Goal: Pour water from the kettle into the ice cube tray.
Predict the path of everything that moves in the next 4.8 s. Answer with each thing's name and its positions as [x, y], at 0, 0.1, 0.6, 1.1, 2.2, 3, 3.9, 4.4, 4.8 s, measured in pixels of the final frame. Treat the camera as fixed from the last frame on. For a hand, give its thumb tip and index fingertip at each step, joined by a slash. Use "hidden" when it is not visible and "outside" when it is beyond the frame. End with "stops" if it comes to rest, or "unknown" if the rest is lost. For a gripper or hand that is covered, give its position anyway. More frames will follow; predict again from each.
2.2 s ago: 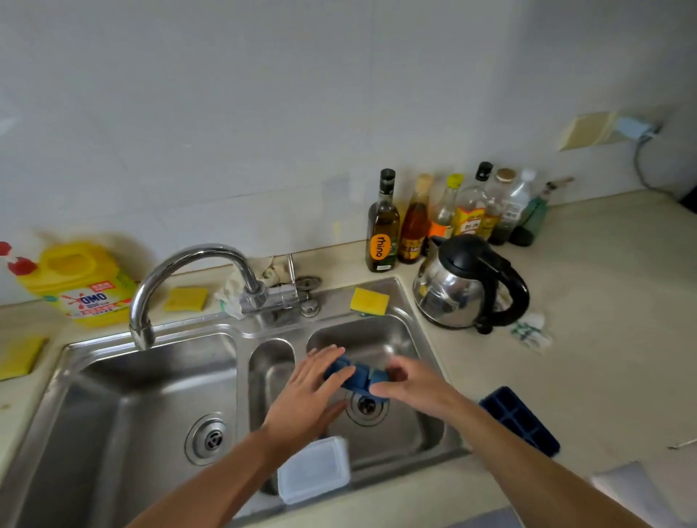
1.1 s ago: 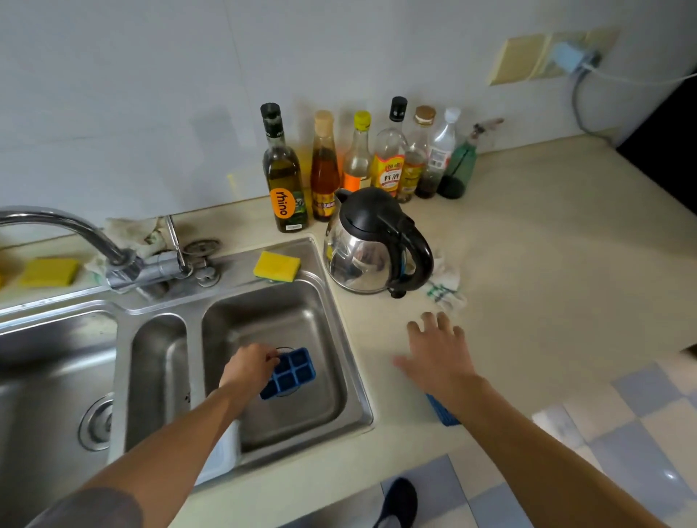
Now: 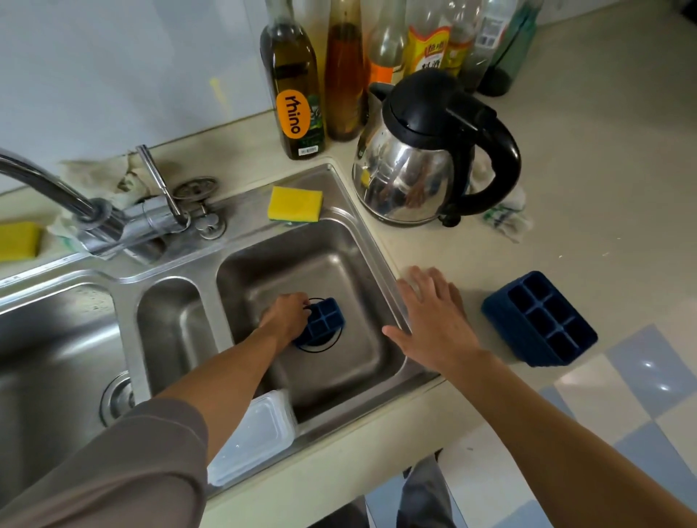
steel kettle with black handle: [425, 150] [425, 150] [425, 150] [428, 162] [417, 369] [391, 375] [384, 367] [389, 366] [400, 365]
left hand: [307, 307]/[307, 307] [305, 303]/[305, 302] [294, 295]/[305, 305] [317, 322]/[332, 325] [332, 384]/[361, 377] [318, 403]/[337, 391] [311, 394]/[338, 386] [315, 391]/[342, 384] [328, 388]/[355, 384]
right hand: [382, 324]/[398, 274] [384, 325]/[398, 273] [548, 126]/[541, 151] [499, 103]/[487, 174] [503, 374]/[525, 449] [425, 369]/[464, 439] [400, 347]/[445, 415] [408, 344]/[456, 408] [428, 341]/[475, 407]

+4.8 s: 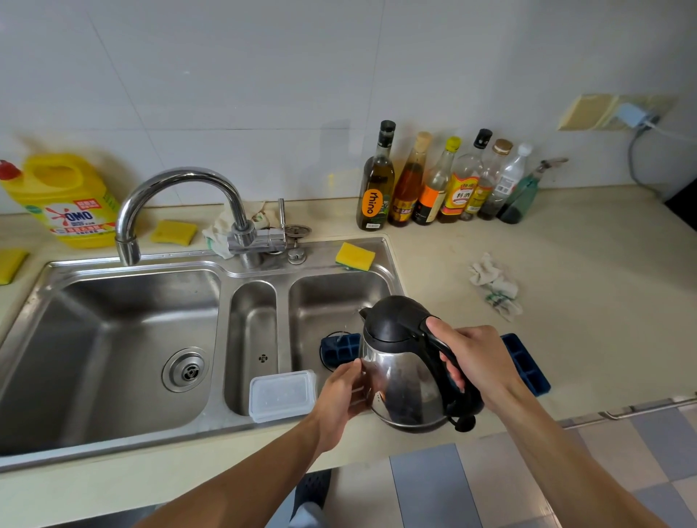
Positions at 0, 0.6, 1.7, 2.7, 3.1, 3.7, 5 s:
steel kettle with black handle: [406, 363] [417, 365] [423, 372] [419, 374] [414, 374] [403, 373] [444, 264]
left hand: [356, 363]/[372, 372] [366, 363]/[381, 373] [371, 368]/[388, 380] [367, 373]/[384, 382] [361, 376]/[381, 387] [351, 376]/[365, 384] [416, 255]/[415, 246]
right hand: [428, 321]/[447, 360] [441, 321]/[460, 365] [450, 329]/[468, 373] [443, 331]/[463, 375] [436, 332]/[456, 373] [422, 329]/[443, 372] [484, 244]/[469, 273]

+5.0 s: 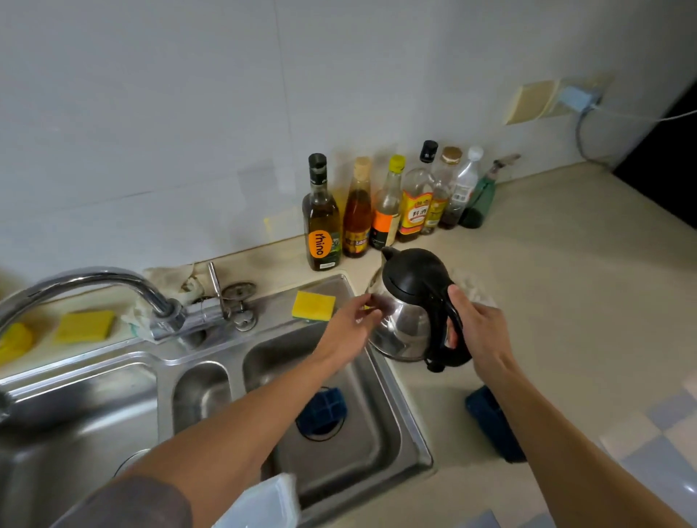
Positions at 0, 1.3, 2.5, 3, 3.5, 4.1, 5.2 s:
blue ice cube tray: [321, 410] [321, 410] [321, 410] [321, 410] [321, 410] [323, 404] [341, 384]
translucent plastic tray lid: [261, 505] [257, 506] [322, 408] [323, 410] [324, 410] [326, 404] [337, 375]
left hand: [379, 310]/[377, 295] outside [298, 414]/[294, 417] [297, 418]/[292, 418] [299, 428]/[294, 419] [298, 373]/[291, 393] [316, 332]/[313, 360]
right hand: [454, 287]/[443, 324] outside/[294, 526] [338, 410]/[340, 407] [343, 402]/[344, 405] [347, 397]/[349, 406] [339, 405]/[337, 408] [338, 338]/[360, 374]

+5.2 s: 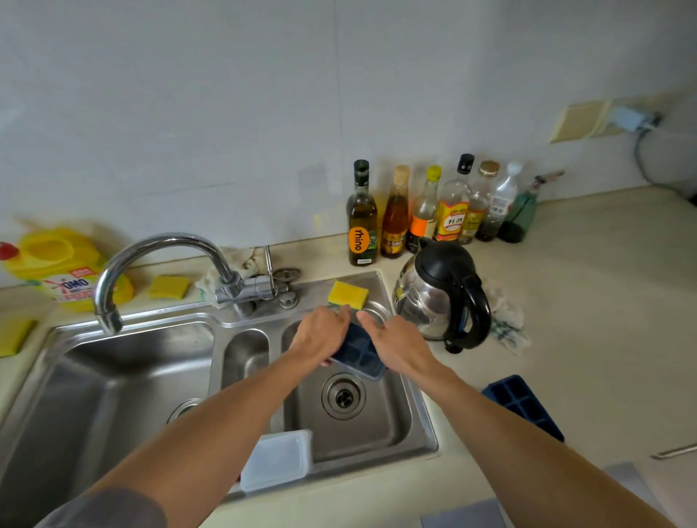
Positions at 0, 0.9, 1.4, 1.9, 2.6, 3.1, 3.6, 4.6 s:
blue ice cube tray: [358, 352] [357, 338] [343, 321] [357, 342] [341, 305] [348, 311] [360, 301] [359, 340]
translucent plastic tray lid: [358, 351] [356, 336] [344, 320] [357, 342] [340, 302] [348, 308] [360, 298] [358, 339]
left hand: [343, 306]/[338, 330] [357, 293]/[342, 298] [319, 290]/[337, 316] [352, 291]/[351, 321] [340, 265]/[340, 283] [351, 277]/[344, 288] [355, 304]/[346, 303] [364, 340]/[347, 339]
right hand: [360, 311]/[376, 346] [363, 299]/[374, 330] [362, 290]/[357, 329] [368, 273]/[362, 313] [351, 320]/[345, 306] [354, 331]/[347, 316] [361, 319]/[357, 304] [351, 281]/[378, 317]

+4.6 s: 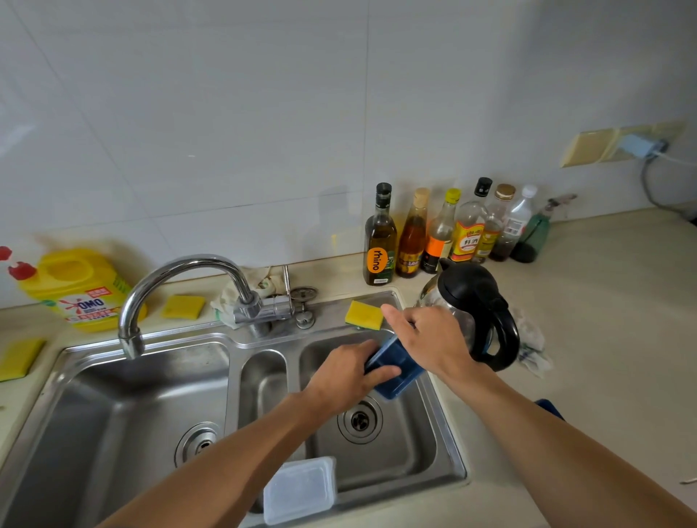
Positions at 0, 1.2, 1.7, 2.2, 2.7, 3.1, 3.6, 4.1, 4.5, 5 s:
blue ice cube tray: [394, 366] [373, 318] [413, 305] [571, 348] [570, 397] [585, 394] [594, 399] stops
translucent plastic tray lid: [394, 365] [374, 315] [413, 304] [572, 347] [571, 395] [586, 391] [596, 398] stops
blue ice cube tray: [549, 409] [549, 409] [549, 409] [549, 409] [549, 409] [549, 409] [561, 438] [493, 420] [374, 412] [360, 407]
left hand: [397, 365]/[377, 363] [371, 320]/[368, 313] [387, 299]/[407, 322] [496, 385]/[491, 402] [525, 416]/[516, 427] [520, 415]/[512, 405] [518, 416]/[520, 411] [457, 393]/[455, 410] [349, 404]/[351, 405] [342, 409]/[345, 409]
right hand: [386, 305]/[411, 342] [376, 333]/[372, 312] [430, 315]/[423, 307] [612, 361]/[607, 357] [620, 415]/[601, 403] [614, 401]/[602, 402] [588, 444]/[577, 437] [509, 406]/[510, 408] [397, 389]/[394, 384] [381, 407]/[378, 395]

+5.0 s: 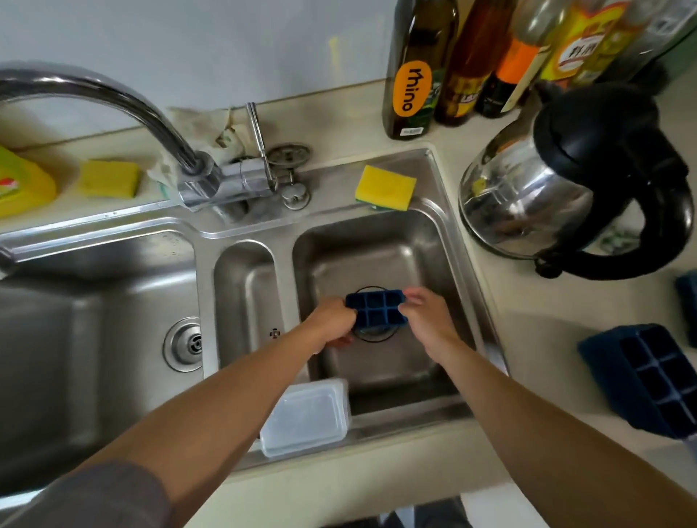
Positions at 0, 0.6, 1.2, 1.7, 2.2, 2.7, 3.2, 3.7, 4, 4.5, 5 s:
steel kettle with black handle: [566, 180] [566, 180] [566, 180] [560, 189] [553, 287] [523, 366] [501, 376] [479, 371] stops
blue ice cube tray: [376, 309] [377, 313] [376, 324] stops
left hand: [353, 313]/[357, 311] [354, 300]/[348, 300] [430, 289]/[439, 298] [426, 301]/[430, 306] [426, 300]/[432, 301] [439, 369]/[463, 373] [420, 394]/[450, 400] [397, 389]/[415, 383] [397, 388]/[418, 384] [404, 392]/[423, 390] [403, 394]/[420, 388]
right hand: [403, 309]/[399, 295] [412, 302]/[408, 290] outside [691, 170]/[630, 236] outside/[649, 360] outside [668, 414]/[654, 478] [591, 396]/[604, 450] [582, 387]/[604, 447] [571, 379]/[598, 443] [574, 380]/[599, 440]

